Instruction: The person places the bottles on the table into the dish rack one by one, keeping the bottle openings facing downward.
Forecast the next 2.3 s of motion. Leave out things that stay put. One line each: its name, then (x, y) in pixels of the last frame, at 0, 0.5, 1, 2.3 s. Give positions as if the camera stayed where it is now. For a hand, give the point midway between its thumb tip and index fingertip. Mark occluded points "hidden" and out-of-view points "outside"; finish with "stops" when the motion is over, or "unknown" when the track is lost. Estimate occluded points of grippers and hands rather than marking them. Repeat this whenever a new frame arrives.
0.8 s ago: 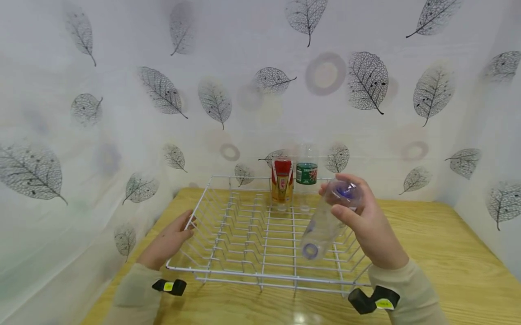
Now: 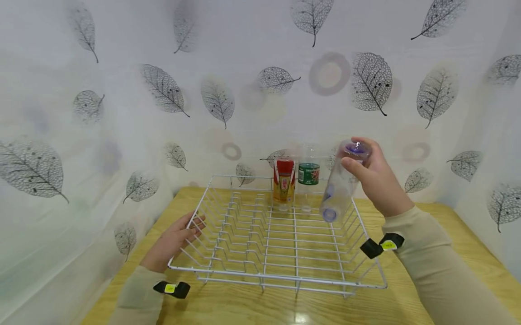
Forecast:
clear plastic bottle with purple tint: (342, 182) (338, 180) (333, 179) (328, 178)
right hand: (349, 147) (345, 146) (339, 147) (332, 156)

